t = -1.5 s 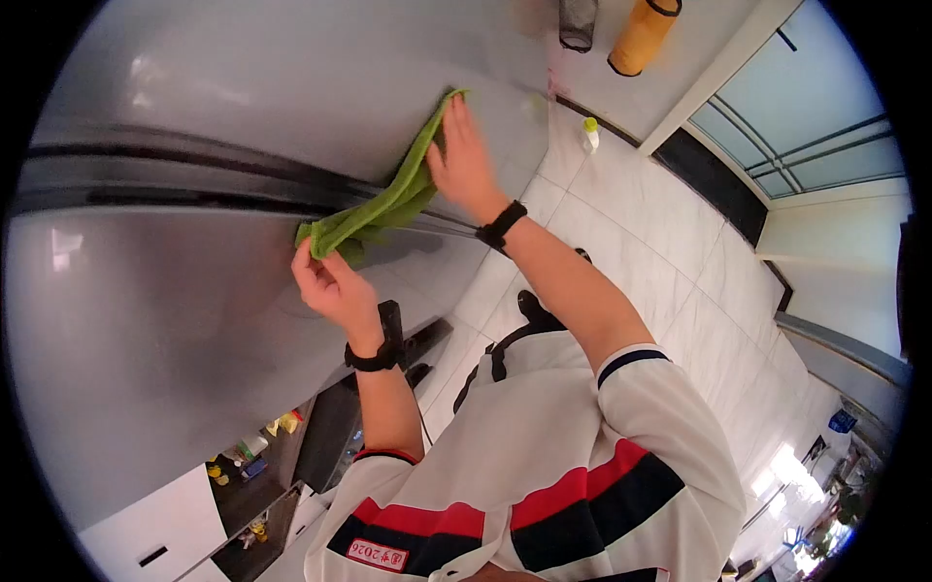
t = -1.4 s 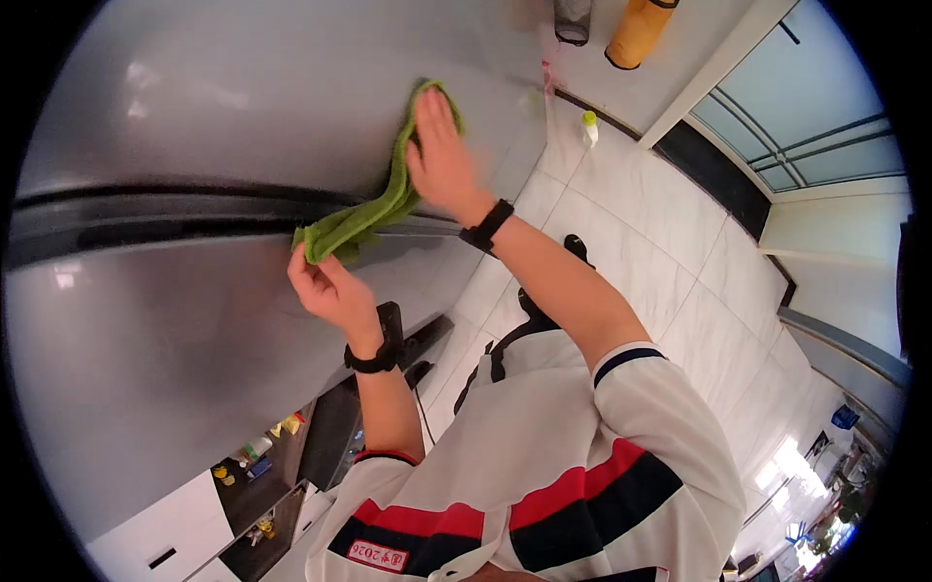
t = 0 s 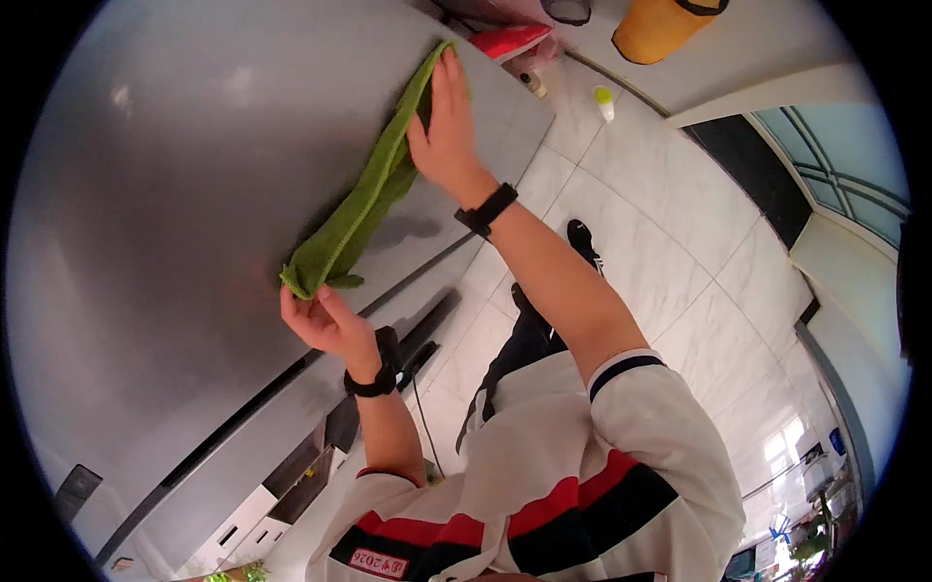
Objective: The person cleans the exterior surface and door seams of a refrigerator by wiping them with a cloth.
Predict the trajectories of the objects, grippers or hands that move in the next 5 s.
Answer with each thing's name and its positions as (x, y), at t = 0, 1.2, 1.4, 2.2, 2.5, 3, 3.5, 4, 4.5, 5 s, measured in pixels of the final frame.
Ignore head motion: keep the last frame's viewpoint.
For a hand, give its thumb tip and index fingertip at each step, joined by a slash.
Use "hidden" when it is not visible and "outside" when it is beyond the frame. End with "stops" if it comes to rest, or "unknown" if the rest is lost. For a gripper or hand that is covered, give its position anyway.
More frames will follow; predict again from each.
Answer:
green cleaning cloth: (379, 182) (374, 185) (392, 161) (374, 220) (277, 282) (346, 338) (316, 357) (328, 355) (316, 340) (357, 337)
left hand: (321, 288)/(287, 280) (321, 284)/(281, 272) (338, 274)/(299, 257) (329, 308)/(284, 299) (301, 370)/(260, 370) (321, 379)/(290, 374) (304, 395)/(271, 392) (304, 386)/(274, 375) (306, 385)/(276, 373) (343, 379)/(317, 365)
right hand: (408, 111)/(436, 54) (376, 118)/(407, 52) (396, 97)/(437, 34) (387, 177)/(428, 121) (269, 280)/(260, 215) (350, 306)/(358, 265) (317, 316)/(302, 289) (333, 310)/(312, 291) (306, 304)/(284, 285) (352, 300)/(355, 269)

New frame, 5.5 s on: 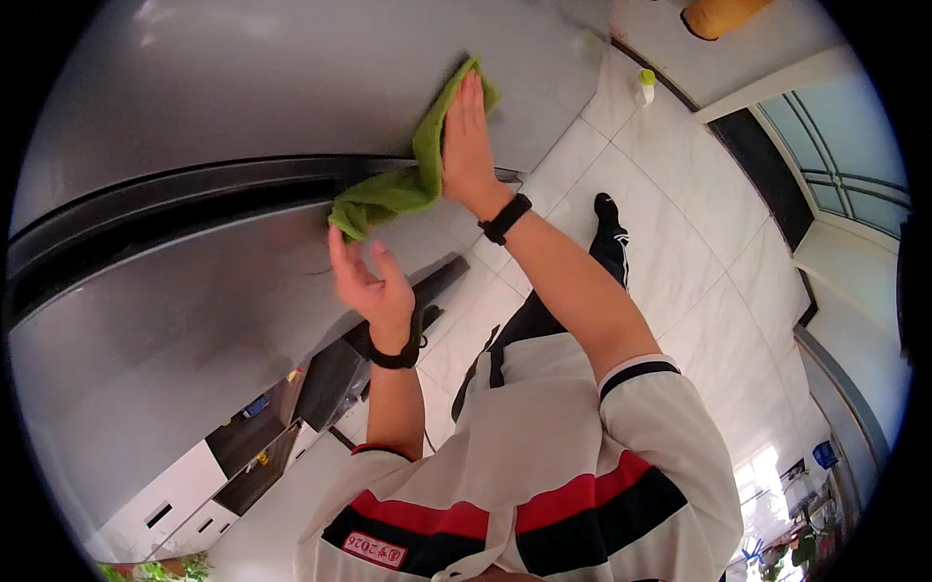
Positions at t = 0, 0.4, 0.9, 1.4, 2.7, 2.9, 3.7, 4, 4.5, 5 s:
green cleaning cloth: (425, 169) (422, 180) (308, 148) (217, 128) (256, 114) (279, 115) (253, 113) (215, 116) (269, 97) (222, 123)
left hand: (376, 244)/(332, 221) (383, 250)/(345, 223) (315, 203)/(225, 186) (158, 194)/(116, 198) (234, 159)/(178, 172) (273, 160)/(220, 165) (247, 148)/(189, 170) (163, 163)/(123, 188) unknown
right hand: (425, 139)/(453, 83) (431, 146)/(449, 87) (314, 99)/outside (242, 75)/outside (284, 74)/outside (300, 73)/outside (276, 85)/outside (266, 88)/outside (290, 84)/outside (285, 89)/outside

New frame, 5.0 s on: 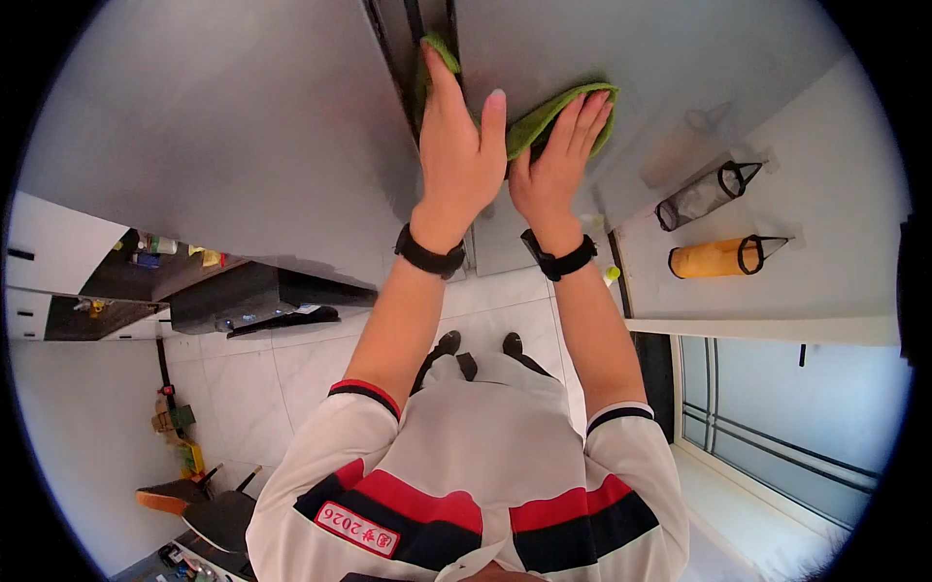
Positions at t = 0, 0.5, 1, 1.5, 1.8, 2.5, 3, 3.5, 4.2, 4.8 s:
green cleaning cloth: (521, 131) (510, 144) (498, 91) (508, 112) (516, 103) (525, 105) (505, 122) (510, 105) (519, 97) (503, 110)
left hand: (504, 96)/(429, 43) (494, 160)/(447, 118) (507, 105)/(431, 50) (501, 129)/(435, 83) (511, 104)/(430, 50) (513, 103)/(427, 49) (504, 149)/(436, 104) (495, 100)/(407, 64) (512, 36)/outside (510, 124)/(435, 72)
right hand: (525, 138)/(579, 92) (516, 151)/(564, 106) (493, 100)/(544, 45) (497, 126)/(543, 73) (497, 121)/(544, 70) (501, 130)/(544, 75) (503, 138)/(539, 84) (502, 122)/(540, 64) (501, 123)/(539, 62) (498, 128)/(536, 75)

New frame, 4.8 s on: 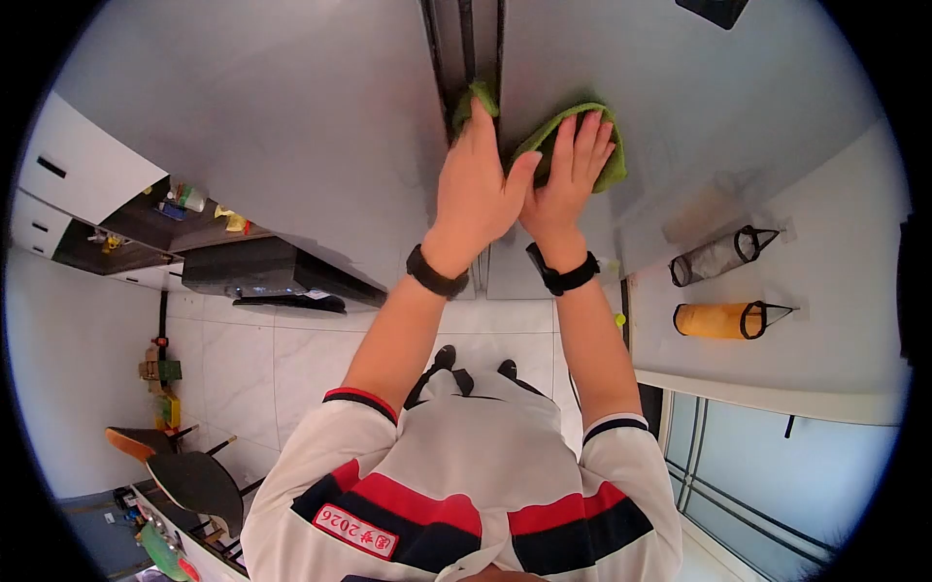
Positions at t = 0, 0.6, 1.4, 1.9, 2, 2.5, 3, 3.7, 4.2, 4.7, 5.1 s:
green cleaning cloth: (532, 141) (514, 153) (479, 126) (477, 104) (476, 109) (468, 86) (496, 143) (499, 155) (496, 193) (518, 130) (519, 133)
left hand: (535, 154)/(477, 96) (491, 187)/(440, 125) (438, 74)/(341, 26) (451, 18)/outside (453, 38)/outside (439, 20)/outside (458, 161)/(424, 111) (469, 191)/(463, 149) (465, 215)/(458, 174) (504, 149)/(464, 89) (532, 157)/(476, 95)
right hand: (525, 157)/(566, 114) (518, 160)/(561, 119) (509, 122)/(564, 68) (506, 119)/(563, 62) (505, 120)/(562, 66) (501, 128)/(558, 71) (500, 151)/(534, 107) (494, 162)/(516, 137) (491, 202)/(509, 180) (497, 140)/(548, 99) (526, 140)/(550, 103)

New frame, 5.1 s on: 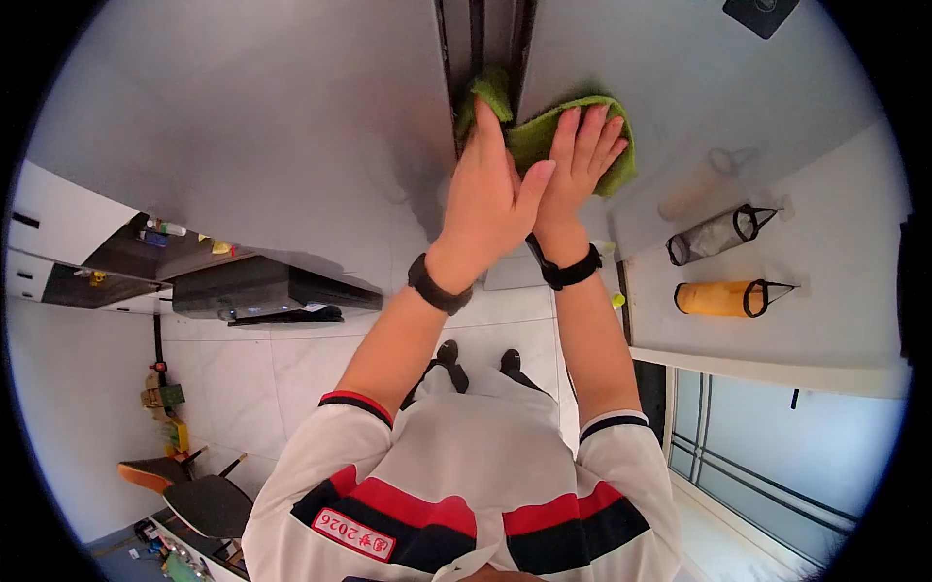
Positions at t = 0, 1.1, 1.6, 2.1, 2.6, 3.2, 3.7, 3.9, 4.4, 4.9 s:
green cleaning cloth: (530, 138) (539, 144) (535, 141) (538, 127) (536, 146) (547, 102) (536, 117) (529, 140) (519, 169) (532, 161)
left hand: (547, 166)/(479, 97) (542, 169)/(491, 101) (542, 173)/(483, 107) (545, 143)/(480, 75) (537, 173)/(481, 119) (543, 116)/(473, 42) (551, 143)/(480, 69) (539, 174)/(482, 115) (514, 202)/(481, 147) (525, 201)/(485, 146)
right hand: (537, 145)/(564, 104) (523, 163)/(565, 119) (519, 161)/(563, 119) (525, 153)/(561, 104) (526, 167)/(557, 124) (530, 140)/(561, 89) (532, 139)/(554, 94) (520, 153)/(544, 115) (514, 185)/(537, 146) (518, 169)/(549, 129)

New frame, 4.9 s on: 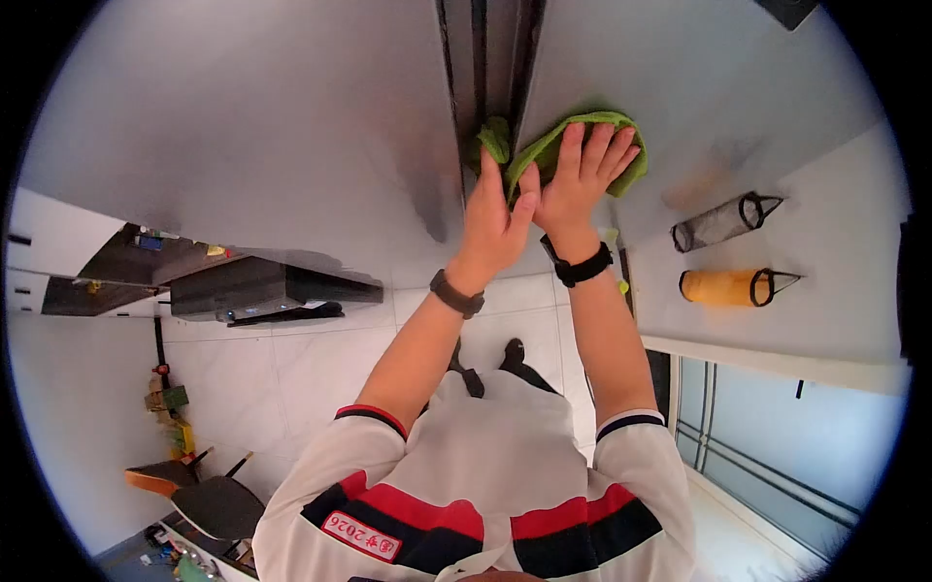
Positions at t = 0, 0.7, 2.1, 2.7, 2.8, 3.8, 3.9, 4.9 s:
green cleaning cloth: (539, 151) (537, 199) (553, 142) (533, 179) (534, 189) (536, 162) (534, 169) (556, 152)
left hand: (532, 193)/(488, 135) (523, 227)/(485, 189) (555, 150)/(472, 80) (518, 192)/(469, 148) (515, 206)/(470, 169) (531, 177)/(476, 125) (529, 183)/(476, 134) (545, 176)/(487, 113)
right hand: (523, 159)/(557, 117) (527, 207)/(559, 176) (530, 163)/(565, 117) (522, 190)/(538, 160) (526, 198)/(542, 169) (516, 173)/(543, 134) (516, 178)/(539, 142) (537, 164)/(581, 125)

